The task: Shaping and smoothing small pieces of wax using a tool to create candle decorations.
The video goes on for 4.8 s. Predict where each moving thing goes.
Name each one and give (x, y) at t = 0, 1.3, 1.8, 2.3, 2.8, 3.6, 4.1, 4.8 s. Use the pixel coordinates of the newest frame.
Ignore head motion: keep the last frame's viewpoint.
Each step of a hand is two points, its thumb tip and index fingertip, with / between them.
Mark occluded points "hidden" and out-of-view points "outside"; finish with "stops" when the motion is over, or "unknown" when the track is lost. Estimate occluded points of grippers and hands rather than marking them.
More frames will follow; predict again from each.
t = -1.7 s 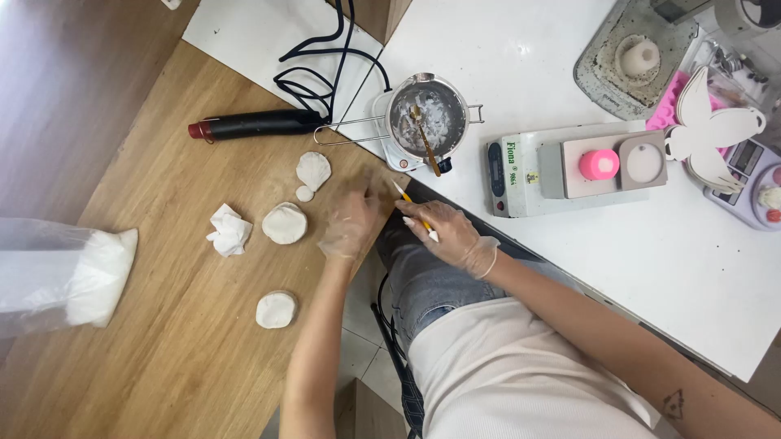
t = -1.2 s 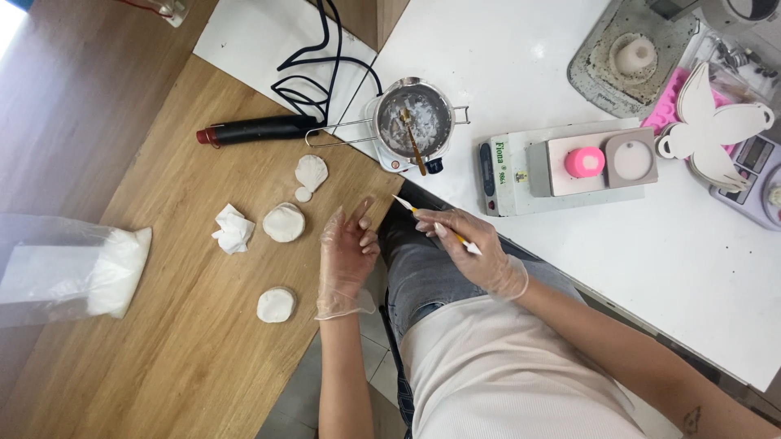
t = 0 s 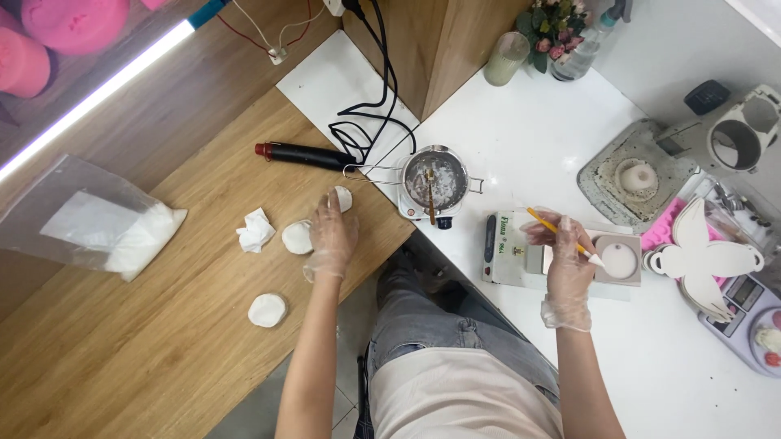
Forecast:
yellow sculpting tool with white tips: (560, 233) (497, 201) (501, 196) (503, 196) (499, 194) (509, 199) (513, 186) (526, 200)
large white wax petal: (342, 199) (442, 171) (438, 172) (436, 174) (433, 170) (423, 173) (438, 174) (382, 201)
left hand: (352, 214)/(326, 188) (438, 176)/(441, 161) (437, 177)/(436, 164) (433, 180)/(435, 165) (441, 177)/(432, 163) (418, 165)/(432, 163) (436, 166)/(441, 160) (387, 203)/(380, 183)
right hand: (564, 217)/(539, 216) (487, 185)/(468, 180) (491, 180)/(470, 179) (492, 181)/(473, 179) (487, 179)/(467, 178) (499, 183)/(482, 179) (521, 173)/(494, 177) (522, 184)/(500, 188)

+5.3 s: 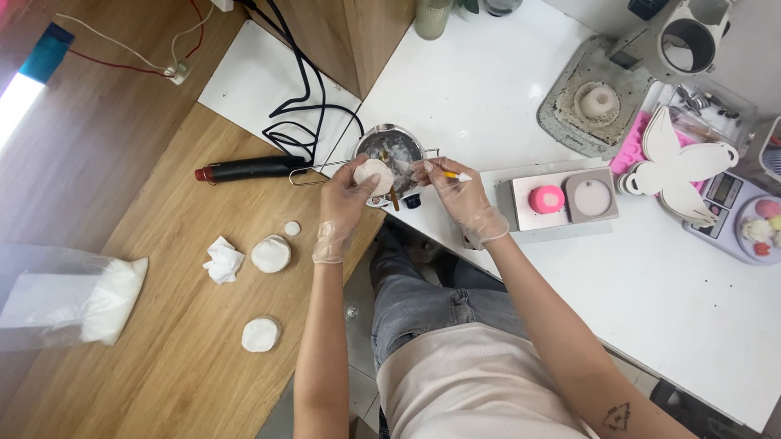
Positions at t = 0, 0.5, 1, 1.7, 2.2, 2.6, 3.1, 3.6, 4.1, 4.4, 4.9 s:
yellow sculpting tool with white tips: (444, 173) (473, 171) (477, 182) (476, 188) (547, 212) (639, 223) (702, 214) (743, 218) (752, 236) outside (707, 302)
large white wax petal: (373, 177) (337, 203) (333, 226) stops
small white wax disc: (292, 228) (292, 228) (291, 225) (290, 219) (446, 219) (585, 221) (640, 222) (696, 216) (659, 223) (580, 184) (579, 192)
left hand: (377, 178)/(368, 156) (337, 205)/(328, 189) (299, 230)/(273, 215) (293, 219)/(275, 210) (451, 242)/(435, 191) (574, 246)/(565, 193) (605, 231)/(608, 184) (671, 240)/(667, 187) (601, 200)/(615, 183) (545, 180)/(562, 140) (543, 189)/(562, 146)
right hand: (427, 166)/(416, 168) (461, 155)/(446, 162) (467, 169)/(454, 173) (462, 174)/(449, 179) (535, 205)/(515, 200) (588, 227)/(611, 195) (645, 222)/(666, 181) (675, 213)/(714, 183) (704, 214)/(722, 211) outside (639, 252)/(668, 245)

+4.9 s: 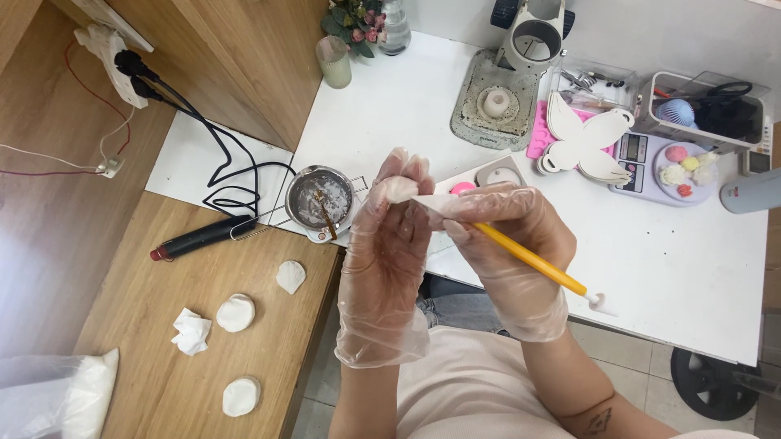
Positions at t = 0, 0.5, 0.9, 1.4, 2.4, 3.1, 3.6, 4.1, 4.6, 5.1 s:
yellow sculpting tool with white tips: (515, 249) (499, 259) (494, 264) (445, 252) (408, 210) (393, 215) (373, 217) (372, 220) (364, 216) (359, 219)
small white wax disc: (398, 189) (392, 199) (386, 199) (354, 192) (333, 173) (331, 183) (326, 195) (328, 202) stops
left hand: (375, 195)/(396, 157) (373, 201)/(393, 166) (373, 206)/(383, 164) (339, 194)/(350, 162) (320, 175)/(329, 155) (323, 186)/(327, 171) (320, 194)/(322, 183) (319, 202)/(325, 190) (316, 202)/(322, 190) (311, 202)/(320, 189)
right hand: (455, 223)/(472, 212) (446, 232)/(457, 222) (443, 234)/(452, 224) (399, 225)/(409, 214) (374, 195)/(377, 188) (357, 198)/(363, 190) (340, 201)/(348, 196) (340, 209)/(347, 202) (333, 204)/(340, 199) (330, 204)/(335, 198)

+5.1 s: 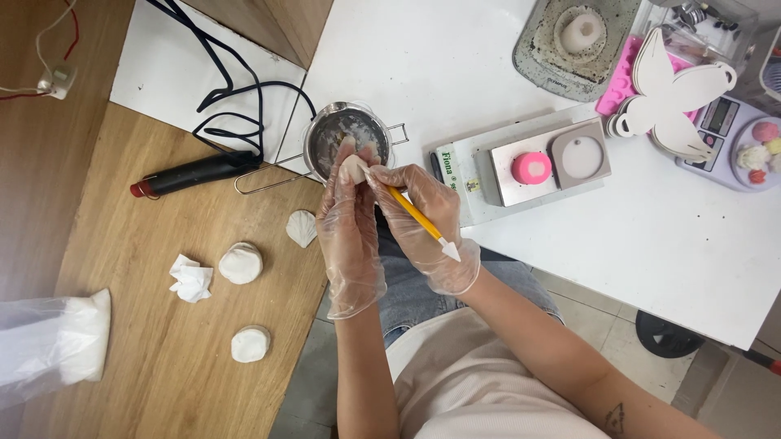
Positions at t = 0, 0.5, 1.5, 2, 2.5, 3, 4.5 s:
yellow sculpting tool with white tips: (412, 212) (424, 223) (434, 202) (395, 193) (398, 169) (398, 178) (464, 172)
small white wax disc: (354, 169) (355, 169) (356, 175) (339, 163) (333, 163) (339, 160) (212, 190)
stack of white wax petals: (240, 262) (240, 262) (240, 262) (240, 262) (240, 262) (240, 262) (231, 275)
left hand: (342, 173)/(348, 146) (340, 178)/(352, 150) (364, 199)/(346, 170) (326, 173)/(328, 167) (328, 168)/(321, 158) (331, 164)/(328, 157) (255, 264)/(198, 270)
right hand: (374, 186)/(380, 177) (375, 200)/(386, 193) (390, 198)/(390, 190) (361, 190)/(359, 186) (359, 167)/(359, 162) (362, 172)/(364, 167) (413, 165)/(423, 175)

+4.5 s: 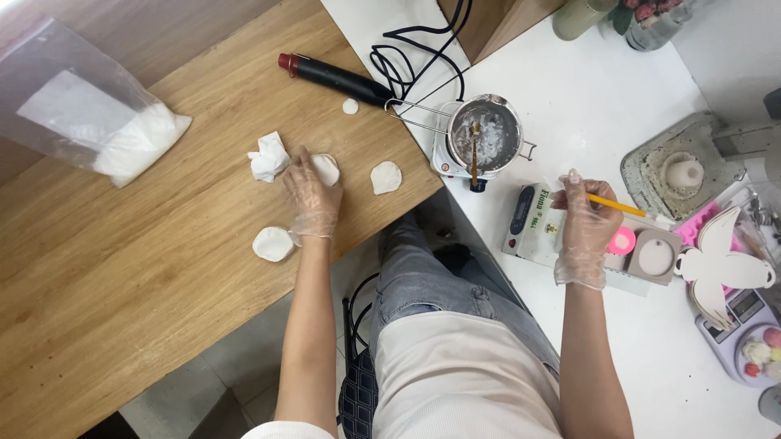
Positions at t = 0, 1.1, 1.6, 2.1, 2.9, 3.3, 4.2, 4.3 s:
yellow sculpting tool with white tips: (610, 204) (619, 205) (628, 205) (615, 207) (667, 191) (754, 247) (735, 256) (722, 261)
medium white wax petal: hidden (326, 159) (370, 151) (534, 160) (571, 161) (590, 158) (582, 162) (576, 161)
stack of white wax petals: (322, 169) (310, 203) stops
left hand: (338, 179)/(299, 147) (343, 170)/(319, 157) (381, 160)/(363, 147) (538, 179)/(534, 144) (565, 160)/(582, 129) (584, 158)/(600, 132) (579, 155)/(590, 140) (575, 155)/(585, 137)
right hand: (573, 175)/(570, 188) (583, 176)/(582, 188) (592, 175)/(587, 188) (578, 181)/(571, 170) (629, 165)/(606, 167) (701, 210)/(693, 198) (680, 218)/(675, 206) (667, 222)/(668, 209)

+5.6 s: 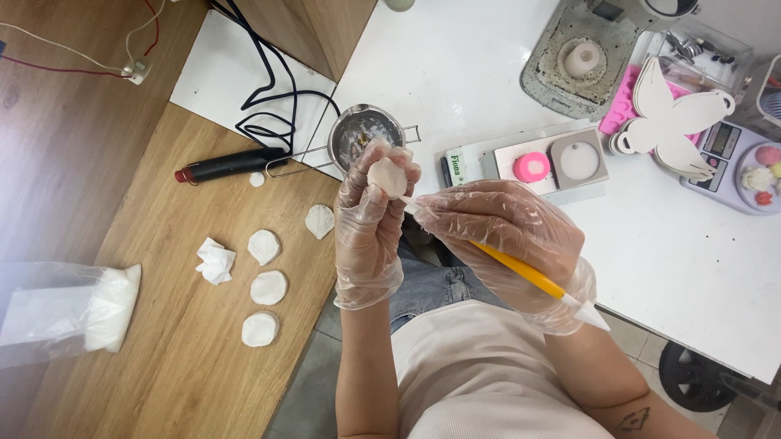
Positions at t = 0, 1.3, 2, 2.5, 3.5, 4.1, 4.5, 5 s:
yellow sculpting tool with white tips: (505, 260) (459, 235) (419, 159) (431, 146) (416, 164) (421, 162) (417, 163) (416, 166)
medium white wax petal: (387, 178) (379, 173) (374, 152) (370, 158) (373, 163) (373, 161) (374, 161) (375, 167)
left hand: (377, 191)/(378, 151) (378, 185)/(369, 153) (367, 150)/(376, 140) (355, 154)/(368, 147) (363, 163)/(369, 155) (358, 158)/(372, 154) (358, 156)/(373, 151) (358, 166)/(371, 160)
right hand: (427, 236)/(434, 213) (414, 216)/(410, 192) (395, 156)/(386, 130) (400, 146)/(395, 140) (393, 160)/(393, 147) stops

